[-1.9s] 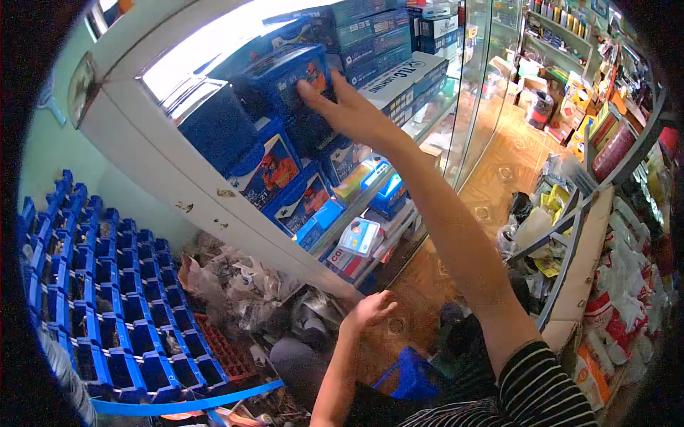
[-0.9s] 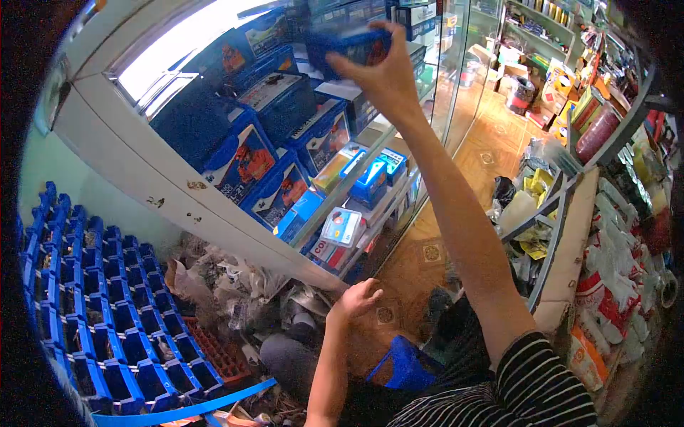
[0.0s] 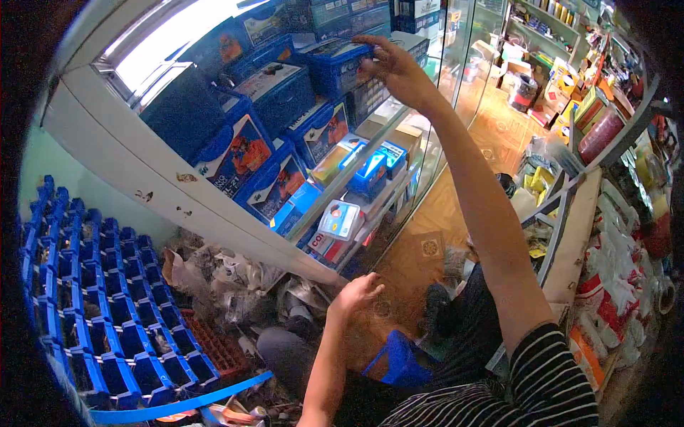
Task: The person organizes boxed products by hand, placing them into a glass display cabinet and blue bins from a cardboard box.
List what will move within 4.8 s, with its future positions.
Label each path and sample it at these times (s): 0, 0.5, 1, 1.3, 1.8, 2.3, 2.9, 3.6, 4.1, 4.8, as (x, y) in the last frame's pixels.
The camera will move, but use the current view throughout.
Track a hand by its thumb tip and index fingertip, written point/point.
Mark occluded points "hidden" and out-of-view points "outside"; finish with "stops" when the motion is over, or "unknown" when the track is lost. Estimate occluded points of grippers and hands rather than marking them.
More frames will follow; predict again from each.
blue plastic headlamp box: (368, 175) (368, 175) (358, 158) (420, 150) (275, 29) (254, 57) (264, 61) stops
clear plastic box with white label: (340, 220) (340, 220) (340, 220) (340, 220) (340, 220) (340, 220) (340, 220) (414, 156) (325, 26) (342, 29)
right hand: (360, 67)/(351, 40) (386, 65)/(404, 39) (357, 180)/(377, 148) (415, 158)/(445, 152) (254, 48)/outside (255, 79)/(282, 16) (380, 102)/(405, 81) (395, 158)/(436, 145) (297, 37)/outside (364, 175)/(389, 150)

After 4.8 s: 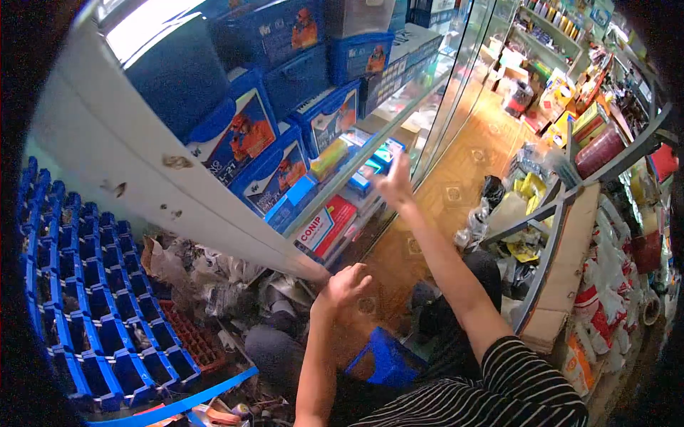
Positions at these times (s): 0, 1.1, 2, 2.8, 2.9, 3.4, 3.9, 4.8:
blue plastic headlamp box: (276, 32) (276, 32) (276, 32) (276, 32) (276, 32) (276, 32) (283, 30) (296, 26)
clear plastic box with white label: (359, 15) (359, 15) (359, 15) (359, 15) (362, 11) outside hidden hidden
blue plastic headlamp box: (366, 174) outside hidden hidden hidden hidden hidden hidden
right hand: (364, 169)/(391, 144) outside (200, 14)/outside (144, 19)/outside outside outside outside (260, 52)/outside

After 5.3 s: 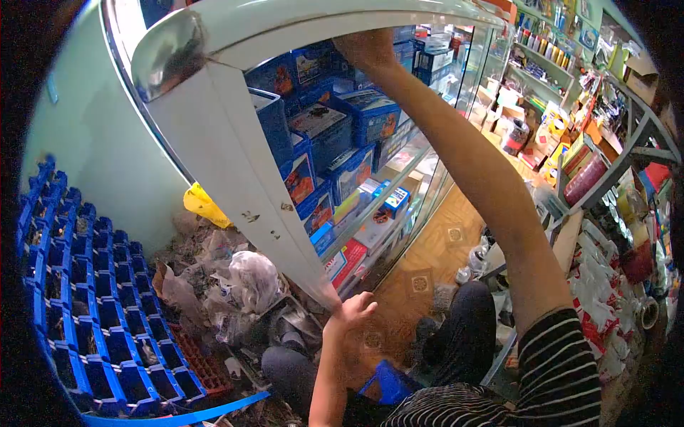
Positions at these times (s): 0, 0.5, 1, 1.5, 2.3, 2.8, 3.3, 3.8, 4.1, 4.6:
blue plastic headlamp box: (308, 75) (287, 55) (269, 40) (278, 30) (278, 30) (278, 30) (278, 30) hidden hidden hidden
blue plastic headlamp box: (394, 200) (394, 200) (394, 200) (394, 200) (394, 200) (394, 200) (423, 252) (337, 97) (302, 98) (300, 83)
left hand: (376, 304)/(370, 295) (381, 307)/(375, 297) (376, 305)/(370, 297) (381, 306)/(374, 298) (386, 311)/(385, 300) (377, 305)/(374, 295) (387, 274)/(381, 262) (382, 284)/(377, 265) (383, 289)/(378, 270) (379, 312)/(379, 303)
right hand: (322, 28)/(330, 2) (272, 28)/(281, 7) (269, 42)/(270, 28) (278, 90)/(266, 53) (388, 258)/(397, 255) (386, 215)/(413, 201) (424, 249)/(437, 249) (364, 108)/(370, 59) (342, 95)/(344, 59) (399, 258)/(402, 256)

